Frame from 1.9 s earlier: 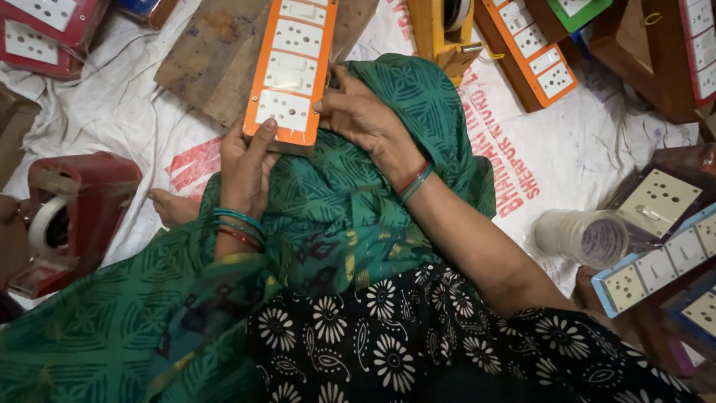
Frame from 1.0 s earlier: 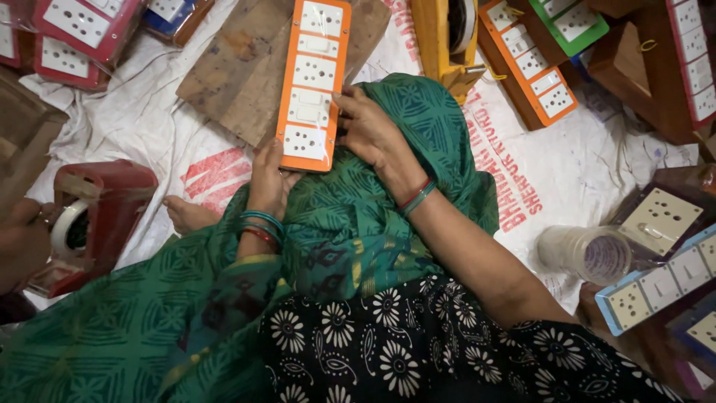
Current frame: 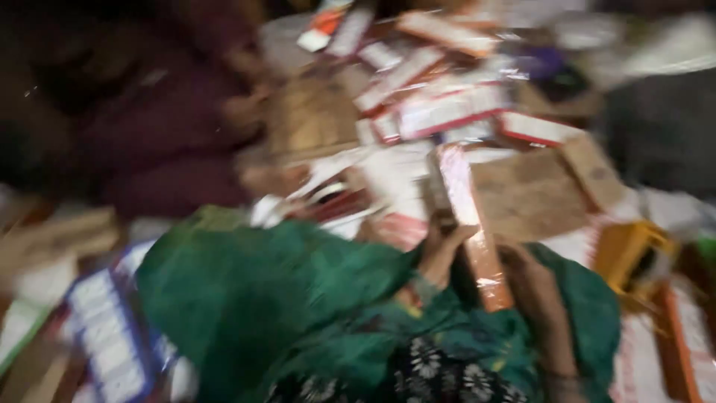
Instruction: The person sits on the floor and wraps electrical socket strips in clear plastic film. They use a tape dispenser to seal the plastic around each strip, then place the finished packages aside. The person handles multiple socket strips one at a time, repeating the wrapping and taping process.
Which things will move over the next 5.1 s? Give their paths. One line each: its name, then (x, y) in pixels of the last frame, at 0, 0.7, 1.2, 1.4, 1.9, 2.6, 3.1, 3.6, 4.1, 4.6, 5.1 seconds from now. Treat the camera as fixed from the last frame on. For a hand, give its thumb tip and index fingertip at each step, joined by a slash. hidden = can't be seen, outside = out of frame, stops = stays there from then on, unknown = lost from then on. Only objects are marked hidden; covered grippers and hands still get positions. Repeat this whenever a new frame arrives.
blue-faced wooden socket strip in plastic sleeve: (452, 138) (452, 138) (452, 138) (452, 138) (452, 138) (452, 138) (452, 138) (452, 138) (452, 138) (453, 138) (458, 125)
left hand: (468, 229)/(453, 211) (254, 206)/(248, 178) (386, 303)/(397, 282) outside outside (389, 319)/(399, 302) (390, 321)/(399, 303) (428, 302)/(435, 285) (450, 233)/(445, 202) (458, 246)/(455, 208) (465, 243)/(459, 205)
right hand: (501, 266)/(495, 246) (530, 248)/(508, 243) (528, 254)/(504, 250) (530, 258)/(506, 253) (519, 266)/(500, 260) (503, 271)/(488, 264) (501, 274)/(487, 265) (501, 267)/(486, 262) (508, 195)/(505, 189) (428, 162)/(431, 119) (443, 158)/(450, 108)

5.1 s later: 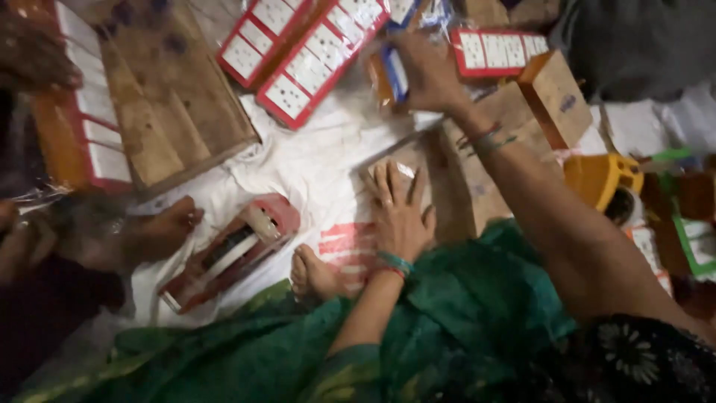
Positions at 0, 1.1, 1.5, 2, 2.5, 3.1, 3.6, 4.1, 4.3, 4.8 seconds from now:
blue-faced wooden socket strip in plastic sleeve: (401, 58) (472, 182) (450, 250) (557, 274) (467, 243) (457, 209) (455, 222) (562, 276) (551, 266) (533, 260)
left hand: (432, 209)/(419, 168) (419, 175)/(414, 142) (551, 240)/(541, 216) (569, 309)/(576, 218) (473, 228)/(501, 194) (445, 202)/(446, 191) (421, 189)/(423, 189) (499, 237)/(507, 202) (509, 233)/(504, 219) (479, 201)/(480, 188)
right hand: (388, 107)/(387, 35) (485, 218)/(521, 183) (489, 200)/(490, 170) (595, 271)/(599, 221) (604, 231)/(599, 213) (539, 189)/(549, 177) (551, 203)/(564, 186) (693, 267)/outside (689, 257)/outside (686, 239)/(699, 241)

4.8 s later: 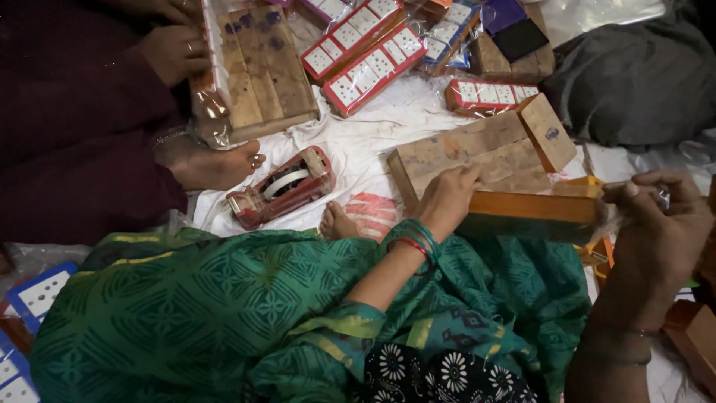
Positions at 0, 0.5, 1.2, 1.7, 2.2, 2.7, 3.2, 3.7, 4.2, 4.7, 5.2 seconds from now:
blue-faced wooden socket strip in plastic sleeve: (517, 213) (464, 200) (466, 201) (466, 206) (468, 207) (477, 197) (479, 191) stops
left hand: (478, 181)/(479, 170) (444, 186)/(450, 185) (442, 188)/(448, 187) (444, 190)/(448, 190) (448, 189)/(450, 182) (454, 182)/(458, 181) (455, 180)/(454, 167) (446, 198)/(448, 187) (451, 198)/(455, 188) (462, 202)/(460, 199) (462, 197)/(462, 196)
right hand: (629, 190)/(636, 187) (564, 193)/(565, 190) (511, 206)/(513, 184) (524, 208)/(522, 201) (523, 208)/(521, 198) (530, 189)/(531, 181) (526, 189)/(530, 186) (527, 179)/(533, 177) (588, 196)/(602, 193) (594, 240)/(585, 239) (602, 269)/(600, 271)

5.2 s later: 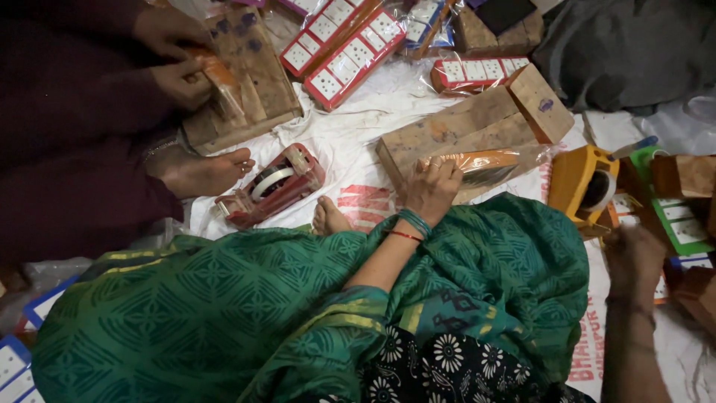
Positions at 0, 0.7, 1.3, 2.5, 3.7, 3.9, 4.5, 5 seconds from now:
blue-faced wooden socket strip in plastic sleeve: (468, 169) (469, 168) (464, 164) (460, 155) (448, 156) (450, 156) (451, 156) (458, 158)
left hand: (454, 178)/(454, 176) (453, 178)/(456, 172) (447, 167)/(457, 156) (442, 173)/(449, 148) (410, 136)/(409, 137) (426, 144)/(426, 136) (430, 150)/(431, 135) (422, 170)/(421, 161)
right hand: (609, 237)/(607, 239) (606, 236)/(598, 240) (463, 149)/(462, 149) (457, 157)/(472, 152) (435, 170)/(436, 140) (433, 170)/(436, 142) (433, 171)/(436, 140) (439, 172)/(435, 144)

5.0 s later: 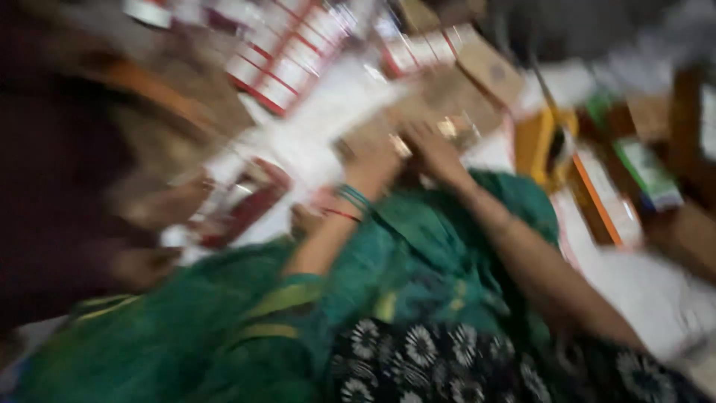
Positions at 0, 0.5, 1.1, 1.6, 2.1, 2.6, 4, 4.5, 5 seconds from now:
blue-faced wooden socket strip in plastic sleeve: (423, 140) (418, 148) (414, 145) (412, 141) (419, 143) (418, 143) (408, 159) (393, 159) (401, 158)
left hand: (391, 158)/(388, 149) (382, 171)/(391, 154) (383, 158)/(387, 140) (380, 155)/(388, 141) (389, 163)/(389, 140) (384, 167)/(388, 158) (408, 173)/(396, 153) (410, 170)/(401, 126) (411, 171)/(405, 147)
right hand: (407, 158)/(397, 130) (453, 148)/(465, 108) (542, 149)/(550, 148) (535, 143)/(542, 147) (525, 192)/(529, 202) (455, 153)/(450, 150) (596, 163)/(607, 158) (572, 164)/(570, 169) (540, 210)/(539, 214)

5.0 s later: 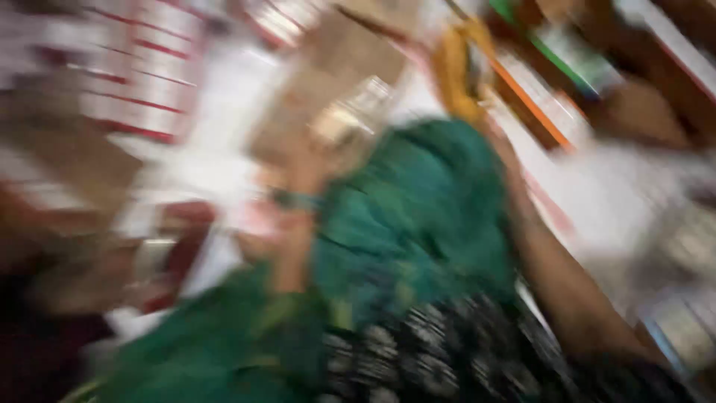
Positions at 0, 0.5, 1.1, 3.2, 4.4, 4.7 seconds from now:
blue-faced wooden socket strip in plastic sleeve: (324, 134) (320, 127) (325, 122) (321, 97) (331, 108) (333, 109)
left hand: (340, 143)/(324, 120) (335, 120)/(317, 85) (336, 119)/(340, 100) (325, 108)/(301, 81) (303, 114)/(310, 103) (302, 113)/(316, 101)
right hand: (479, 133)/(479, 137) (400, 70)/(398, 73) (348, 101)/(360, 97) (328, 106)/(313, 68) (339, 98)/(325, 91) (337, 95)/(328, 97)

